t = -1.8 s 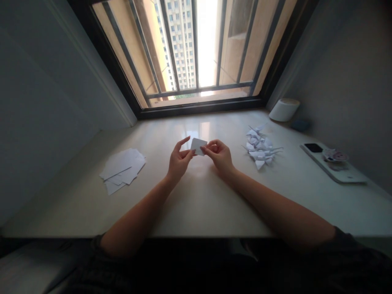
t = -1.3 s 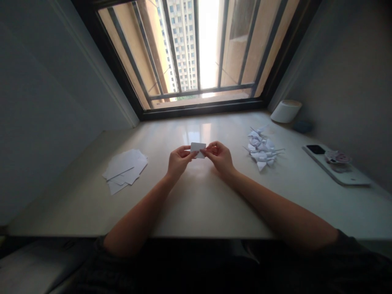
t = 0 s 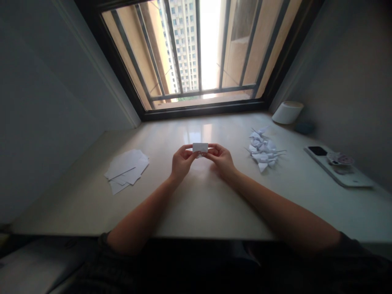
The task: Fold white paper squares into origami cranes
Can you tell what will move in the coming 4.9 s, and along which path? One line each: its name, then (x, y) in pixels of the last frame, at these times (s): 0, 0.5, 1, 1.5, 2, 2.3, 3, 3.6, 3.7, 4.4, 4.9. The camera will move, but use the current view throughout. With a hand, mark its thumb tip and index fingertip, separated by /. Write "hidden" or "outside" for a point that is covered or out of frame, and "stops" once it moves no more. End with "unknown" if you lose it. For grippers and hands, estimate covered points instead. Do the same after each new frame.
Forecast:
white folded paper square: (200, 149) (199, 149) (202, 150) (207, 156) (200, 157) (196, 153) (199, 151) stops
left hand: (200, 153)/(195, 147) (202, 155)/(196, 150) (203, 156)/(199, 149) (205, 157)/(204, 157) (198, 152)/(198, 155) (193, 148)/(194, 153) (198, 152)/(192, 143) (201, 155)/(198, 143) stops
right hand: (204, 154)/(206, 147) (205, 152)/(206, 147) (208, 149)/(210, 143) (210, 149)/(205, 148) (203, 153)/(203, 145) (202, 154)/(203, 145) (207, 149)/(203, 148) (204, 153)/(201, 146) (204, 152)/(201, 147) (201, 157)/(200, 148) (202, 156)/(200, 147)

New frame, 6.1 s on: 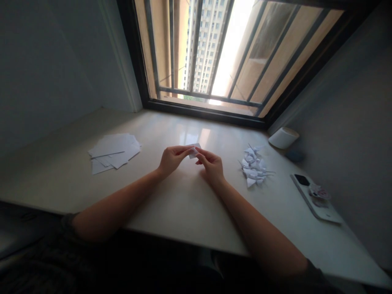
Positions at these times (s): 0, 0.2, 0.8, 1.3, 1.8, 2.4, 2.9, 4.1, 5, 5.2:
left hand: (193, 151)/(193, 147) (192, 149)/(192, 147) (191, 149)/(191, 147) (192, 149)/(190, 147) (193, 149)/(190, 149) (195, 154)/(184, 147) (193, 149)/(183, 148) (191, 149)/(185, 144) (193, 151)/(189, 147) (193, 151)/(189, 147)
right hand: (196, 154)/(195, 148) (195, 155)/(196, 148) (197, 155)/(198, 151) (198, 154)/(199, 150) (199, 153)/(199, 150) (199, 154)/(202, 154) (198, 154)/(203, 155) (195, 157)/(199, 150) (195, 155)/(196, 160) (195, 155)/(198, 161)

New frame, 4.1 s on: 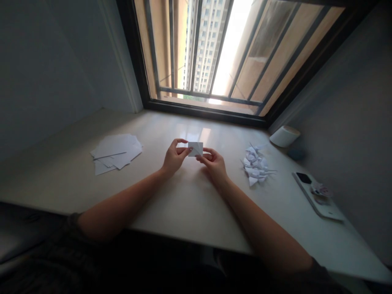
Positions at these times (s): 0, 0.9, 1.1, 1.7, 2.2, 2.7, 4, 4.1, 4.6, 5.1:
left hand: (193, 149)/(187, 144) (195, 151)/(191, 147) (195, 151)/(190, 147) (193, 149)/(190, 151) (194, 152)/(189, 140) (197, 153)/(196, 147) (195, 150)/(194, 148) (195, 149)/(194, 149) (196, 151)/(193, 147) (196, 150)/(191, 147)
right hand: (197, 157)/(201, 150) (197, 154)/(198, 159) (197, 155)/(200, 160) (199, 153)/(197, 151) (202, 153)/(203, 149) stops

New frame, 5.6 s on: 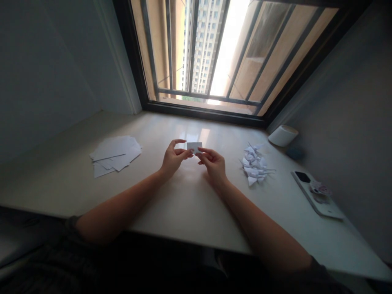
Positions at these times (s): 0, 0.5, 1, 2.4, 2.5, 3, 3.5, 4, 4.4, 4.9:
white folded paper square: (194, 148) (195, 151) (196, 150) (195, 148) (195, 148) (197, 158) (196, 152) (196, 151) (199, 150) (199, 150)
left hand: (194, 150)/(185, 143) (196, 154)/(193, 151) (196, 154)/(192, 150) (193, 152)/(189, 144) (193, 151)/(189, 143) (194, 160)/(192, 139) (193, 153)/(194, 145) (195, 155)/(195, 147) stops
right hand: (198, 154)/(199, 149) (196, 157)/(198, 150) (197, 156)/(205, 152) (198, 155)/(205, 155) (199, 155)/(205, 155) (198, 155)/(200, 154) (204, 157)/(198, 148) (197, 157)/(197, 150) (200, 153)/(199, 153) (200, 154)/(200, 153)

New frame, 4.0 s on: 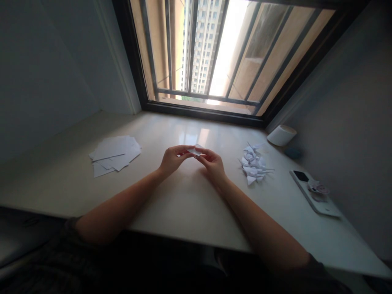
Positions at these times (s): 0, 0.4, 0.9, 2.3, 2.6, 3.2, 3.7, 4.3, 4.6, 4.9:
left hand: (195, 155)/(195, 147) (195, 154)/(194, 149) (194, 153)/(194, 148) (195, 152)/(194, 146) (194, 152)/(194, 146) (194, 151)/(194, 148) (196, 154)/(189, 138) (195, 154)/(192, 146) stops
right hand: (197, 156)/(196, 150) (200, 153)/(198, 153) (200, 153)/(200, 153) (200, 152)/(200, 153) (199, 153)/(201, 153) (199, 153)/(203, 153) stops

